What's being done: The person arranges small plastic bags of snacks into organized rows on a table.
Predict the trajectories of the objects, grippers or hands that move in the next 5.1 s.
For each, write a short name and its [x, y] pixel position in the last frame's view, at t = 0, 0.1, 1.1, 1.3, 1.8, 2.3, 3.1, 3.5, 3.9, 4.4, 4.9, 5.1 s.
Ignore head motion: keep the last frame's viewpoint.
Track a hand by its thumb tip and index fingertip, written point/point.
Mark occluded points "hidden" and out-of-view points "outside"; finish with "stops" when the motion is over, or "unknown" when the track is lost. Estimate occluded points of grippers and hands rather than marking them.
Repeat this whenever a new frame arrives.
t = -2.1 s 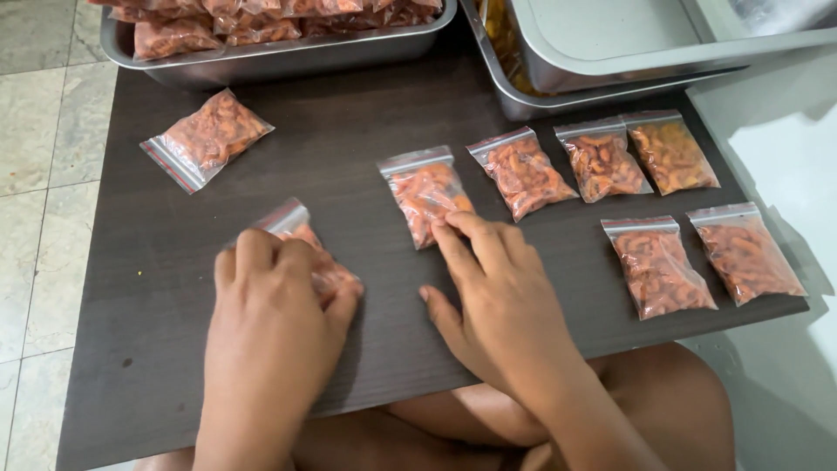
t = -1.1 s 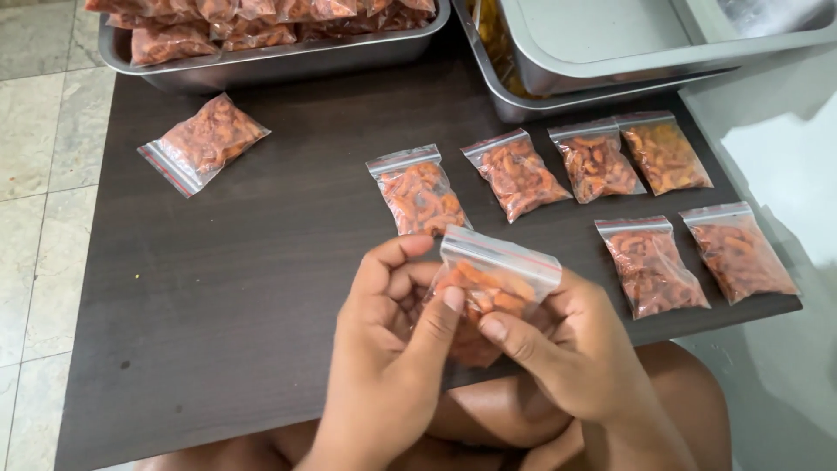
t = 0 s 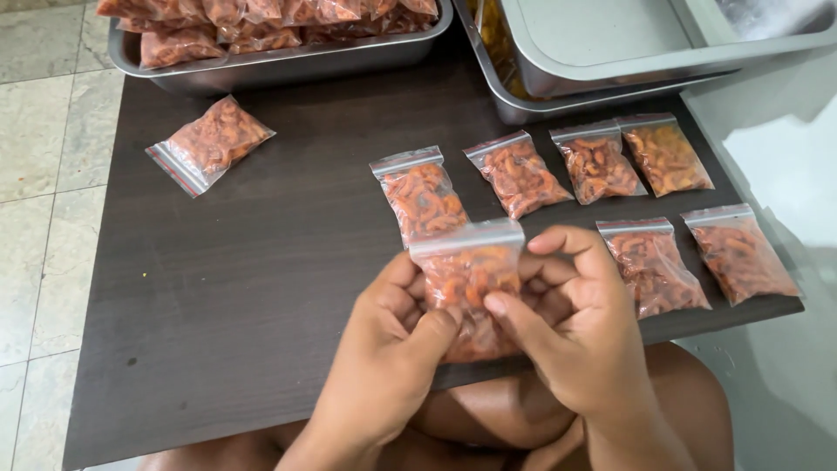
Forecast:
zip bag of orange snacks: [471, 288] [460, 277] [538, 272] [538, 272] [568, 286] [575, 264] stops
zip bag of orange snacks: [212, 144] [212, 144] [212, 144] [212, 144] [211, 135] [194, 165] [443, 381] [524, 297] [475, 312] [439, 263] [505, 284] [488, 300]
left hand: [458, 305]/[469, 259] [462, 301]/[454, 258] [306, 248]/[241, 173] [211, 239]/[155, 156] [229, 220]/[185, 147] [227, 222]/[185, 215] [456, 367]/[418, 363] [541, 363]/[539, 324] [450, 308]/[462, 323] [454, 313]/[429, 263] [503, 343]/[467, 272] [497, 336]/[503, 310]
right hand: [492, 299]/[533, 255] [495, 290]/[531, 260] [586, 286]/[616, 226] [555, 300]/[545, 283] [584, 319]/[561, 286] [538, 340]/[540, 303] [470, 437]/[468, 351] [545, 326]/[555, 299] [501, 337]/[506, 310] [539, 315]/[547, 265] [534, 319]/[518, 311] [520, 336]/[521, 341]

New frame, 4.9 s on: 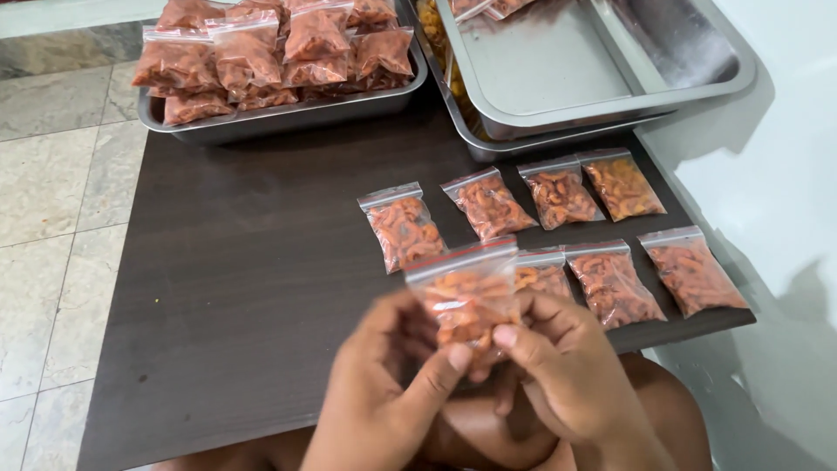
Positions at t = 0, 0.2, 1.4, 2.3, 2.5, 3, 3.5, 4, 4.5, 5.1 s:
zip bag of orange snacks: [467, 301] [455, 316] [473, 307] [454, 376] [462, 382] [453, 375] [456, 316] [427, 371] [341, 339] [214, 236]
left hand: [460, 349]/[434, 291] [461, 347]/[469, 325] [465, 375]/[462, 348] [445, 342]/[446, 338] [446, 344]/[454, 344] [425, 349]/[424, 368] [458, 362]/[477, 337] [421, 337]/[417, 351] [337, 347]/[322, 329] [248, 297]/[222, 247]
right hand: [497, 333]/[485, 327] [483, 348]/[487, 354] [472, 342]/[472, 305] [481, 330]/[470, 321] [473, 335]/[467, 339] [498, 331]/[493, 336] [483, 366]/[475, 321] [467, 340]/[466, 358] [447, 333]/[434, 310] [375, 329]/[402, 251]

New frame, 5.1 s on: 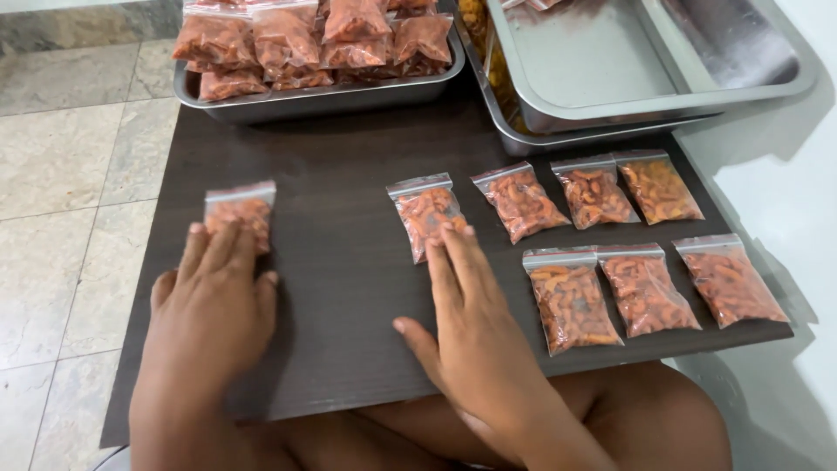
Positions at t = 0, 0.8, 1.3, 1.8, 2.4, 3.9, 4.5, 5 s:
zip bag of orange snacks: [570, 300] [570, 300] [570, 300] [570, 300] [570, 300] [482, 312] [467, 377] [452, 316]
zip bag of orange snacks: [429, 215] [436, 315] [450, 342] [469, 330] [463, 350] [305, 208] stops
left hand: [271, 281]/[245, 229] [413, 317]/[415, 292] [436, 321]/[440, 330] [443, 323]/[436, 341] [444, 324]/[446, 322] [395, 294]/[383, 226] [471, 343]/[469, 352] [436, 311]/[426, 326]
right hand: [399, 320]/[429, 241] [453, 321]/[453, 309] [474, 318]/[457, 294] [514, 283]/[513, 282] [471, 314]/[466, 316] [501, 341]/[503, 323] [489, 336]/[484, 341] [510, 301]/[525, 289]

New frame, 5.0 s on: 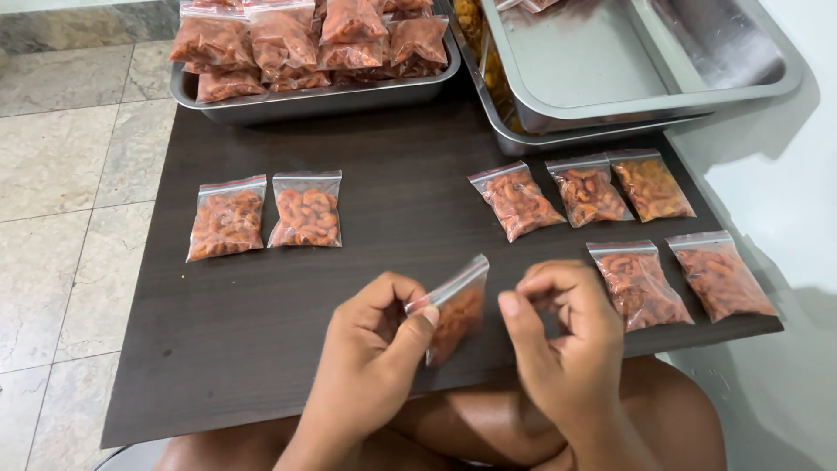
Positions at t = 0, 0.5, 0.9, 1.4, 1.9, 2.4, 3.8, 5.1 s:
zip bag of orange snacks: [452, 314] [463, 352] [362, 326] [223, 341] stops
zip bag of orange snacks: [517, 200] [517, 200] [517, 200] [508, 216] [482, 326] [483, 365] [465, 355] [324, 319]
zip bag of reddish snacks: [641, 285] [641, 285] [641, 285] [641, 285] [641, 285] [641, 285] [641, 285] [509, 346]
left hand: [436, 311]/[426, 326] [450, 315]/[445, 284] [323, 290]/[337, 298] [204, 269]/[175, 257] [450, 333]/[459, 304] [462, 333]/[465, 334] [457, 322]/[449, 327] [480, 346]/[488, 317]
right hand: [508, 301]/[523, 289] [483, 317]/[479, 314] [537, 279]/[531, 269] [492, 272]/[520, 206] [484, 330]/[468, 312] [508, 326]/[498, 332] [490, 333]/[491, 337] [519, 357]/[521, 336]

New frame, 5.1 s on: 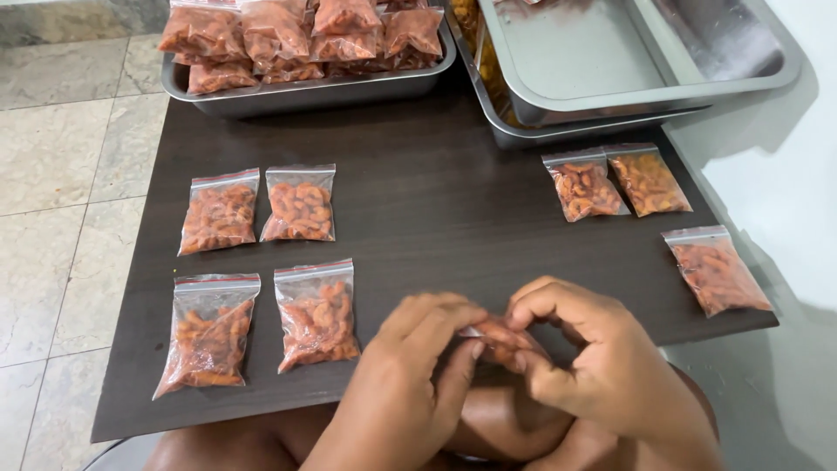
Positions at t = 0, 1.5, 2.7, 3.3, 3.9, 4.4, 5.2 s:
zip bag of dark orange snacks: [585, 184] [585, 184] [585, 184] [585, 184] [555, 233] [501, 337] [486, 330]
zip bag of reddish snacks: [501, 340] [487, 347] [467, 281] [410, 210] [395, 196] stops
left hand: [474, 341]/[481, 311] [445, 330]/[445, 314] [276, 269]/[296, 297] [421, 334]/[409, 363] [501, 365]/[499, 368] [486, 337]/[487, 323] [461, 322]/[493, 338]
right hand: [513, 351]/[516, 331] [493, 331]/[486, 331] [491, 309]/[516, 307] [404, 311]/[415, 245] [543, 267]/[572, 219] [518, 333]/[493, 301] [469, 375]/[468, 309]

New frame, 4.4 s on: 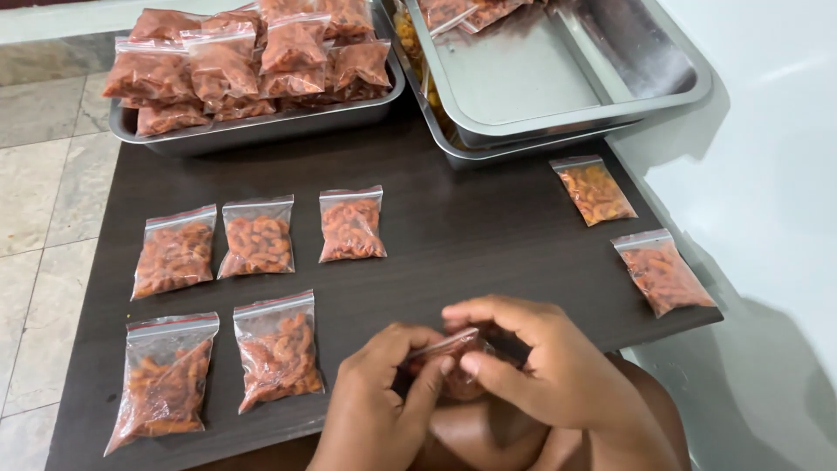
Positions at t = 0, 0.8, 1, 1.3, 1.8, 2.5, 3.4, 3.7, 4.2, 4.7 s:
zip bag of dark orange snacks: [451, 362] [423, 361] [432, 385] [431, 363] [395, 344] [378, 331] stops
zip bag of reddish snacks: [662, 272] [662, 272] [662, 272] [662, 272] [662, 272] [532, 324] [465, 412] [478, 401] [505, 375] [451, 354]
left hand: [445, 361]/[446, 346] [408, 352]/[444, 364] [403, 349]/[401, 334] [411, 345]/[413, 355] [372, 323]/[371, 333] [464, 380]/[460, 316] [476, 402]/[471, 407] [453, 406]/[450, 415] [439, 374]/[433, 334] [457, 388]/[458, 403]
right hand: [472, 355]/[448, 324] [422, 404]/[423, 335] [446, 344]/[444, 354] [465, 325]/[465, 331] [708, 249]/[709, 267] [554, 353]/[539, 309] [492, 396]/[493, 406] [504, 373]/[502, 385] [537, 329]/[529, 344] [450, 442]/[458, 356]

